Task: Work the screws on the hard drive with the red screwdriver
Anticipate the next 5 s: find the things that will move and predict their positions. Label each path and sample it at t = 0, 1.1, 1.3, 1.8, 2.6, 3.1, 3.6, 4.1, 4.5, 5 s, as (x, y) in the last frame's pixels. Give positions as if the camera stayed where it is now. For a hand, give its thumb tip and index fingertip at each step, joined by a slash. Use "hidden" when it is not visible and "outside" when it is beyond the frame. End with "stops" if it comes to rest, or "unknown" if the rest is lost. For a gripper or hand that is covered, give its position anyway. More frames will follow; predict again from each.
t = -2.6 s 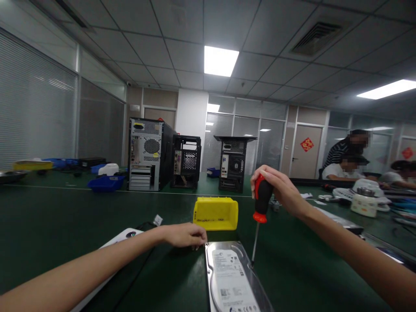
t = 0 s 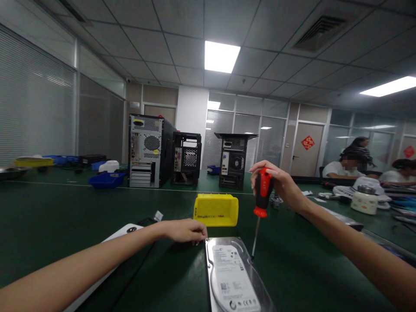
right hand: (265, 170)/(252, 173) (261, 172)/(251, 172) (258, 172)/(253, 172) (259, 174)/(257, 176) (265, 170)/(257, 177) (265, 170)/(256, 177) (266, 170)/(258, 177) (266, 170)/(259, 179) (267, 171)/(260, 180) (266, 171)/(257, 174)

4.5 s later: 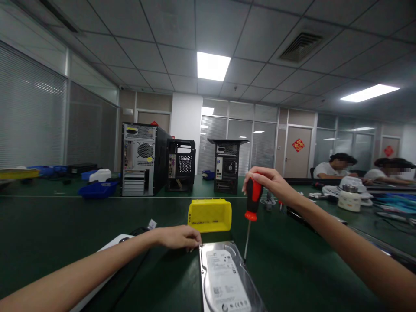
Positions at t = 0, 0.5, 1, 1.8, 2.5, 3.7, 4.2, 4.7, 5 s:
red and black screwdriver: (252, 211) (251, 210) (252, 209) (250, 210) (251, 210) (248, 207) (246, 206) stops
right hand: (252, 175)/(247, 184) (253, 175)/(244, 178) (254, 175)/(245, 179) (254, 176)/(239, 176) (255, 173)/(251, 183) (250, 172)/(246, 178) (247, 173)/(243, 179) (244, 176)/(240, 182) (245, 175)/(238, 181)

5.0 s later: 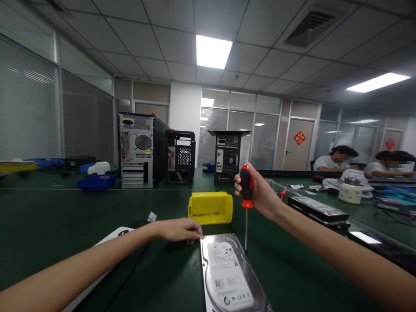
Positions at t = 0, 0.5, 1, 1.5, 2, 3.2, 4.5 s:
right hand: (249, 167)/(241, 174) (247, 170)/(243, 176) (251, 170)/(246, 183) (252, 168)/(244, 179) (249, 167)/(244, 180) (246, 176)/(251, 173) (245, 176)/(250, 173)

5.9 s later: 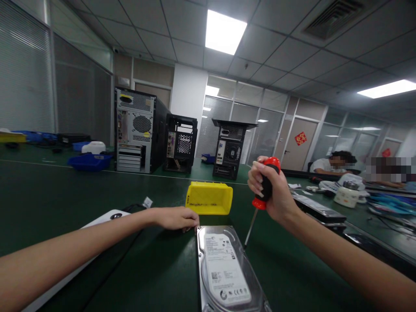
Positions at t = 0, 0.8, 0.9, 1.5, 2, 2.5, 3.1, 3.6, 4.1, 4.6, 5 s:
right hand: (256, 166)/(261, 164) (265, 159)/(270, 171) (262, 161)/(266, 172) (257, 162)/(260, 180) (261, 162)/(252, 169) (262, 160)/(251, 168) (262, 161)/(250, 167) (264, 161)/(251, 168) (268, 158)/(254, 174) (273, 158)/(255, 159) (264, 157)/(258, 165)

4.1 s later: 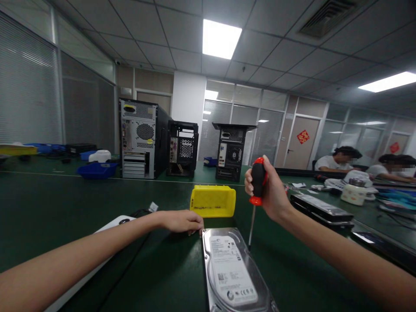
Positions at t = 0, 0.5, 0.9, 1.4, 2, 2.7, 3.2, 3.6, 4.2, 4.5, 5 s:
right hand: (266, 159)/(253, 175) (270, 159)/(254, 160) (262, 159)/(257, 167) (269, 156)/(255, 164) (266, 158)/(253, 163) (259, 163)/(249, 162) (258, 164)/(251, 167) (259, 163)/(252, 169) (259, 161)/(254, 167) (264, 159)/(251, 164) (263, 160)/(251, 167)

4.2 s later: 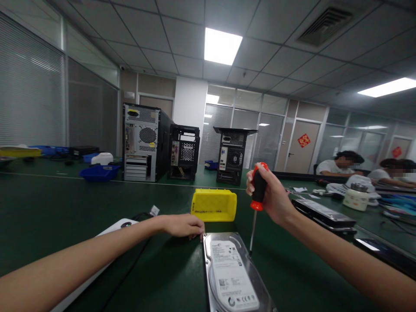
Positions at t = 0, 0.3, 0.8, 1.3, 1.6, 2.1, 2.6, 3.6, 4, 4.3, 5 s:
left hand: (204, 231)/(201, 240) (205, 231)/(201, 240) (203, 231)/(201, 240) (204, 232)/(202, 241) (204, 232)/(202, 242) (205, 231)/(202, 241) (206, 232)/(203, 241) (209, 228)/(203, 240) (209, 228)/(203, 242) (209, 226)/(204, 240) (209, 224)/(207, 237)
right hand: (260, 166)/(255, 172) (265, 164)/(252, 168) (264, 164)/(253, 171) (260, 168)/(255, 174) (262, 167)/(249, 168) (258, 169)/(254, 171) (259, 170)/(254, 169) (263, 166)/(256, 168) (259, 168)/(255, 170) (264, 166)/(253, 167) (273, 163)/(255, 168)

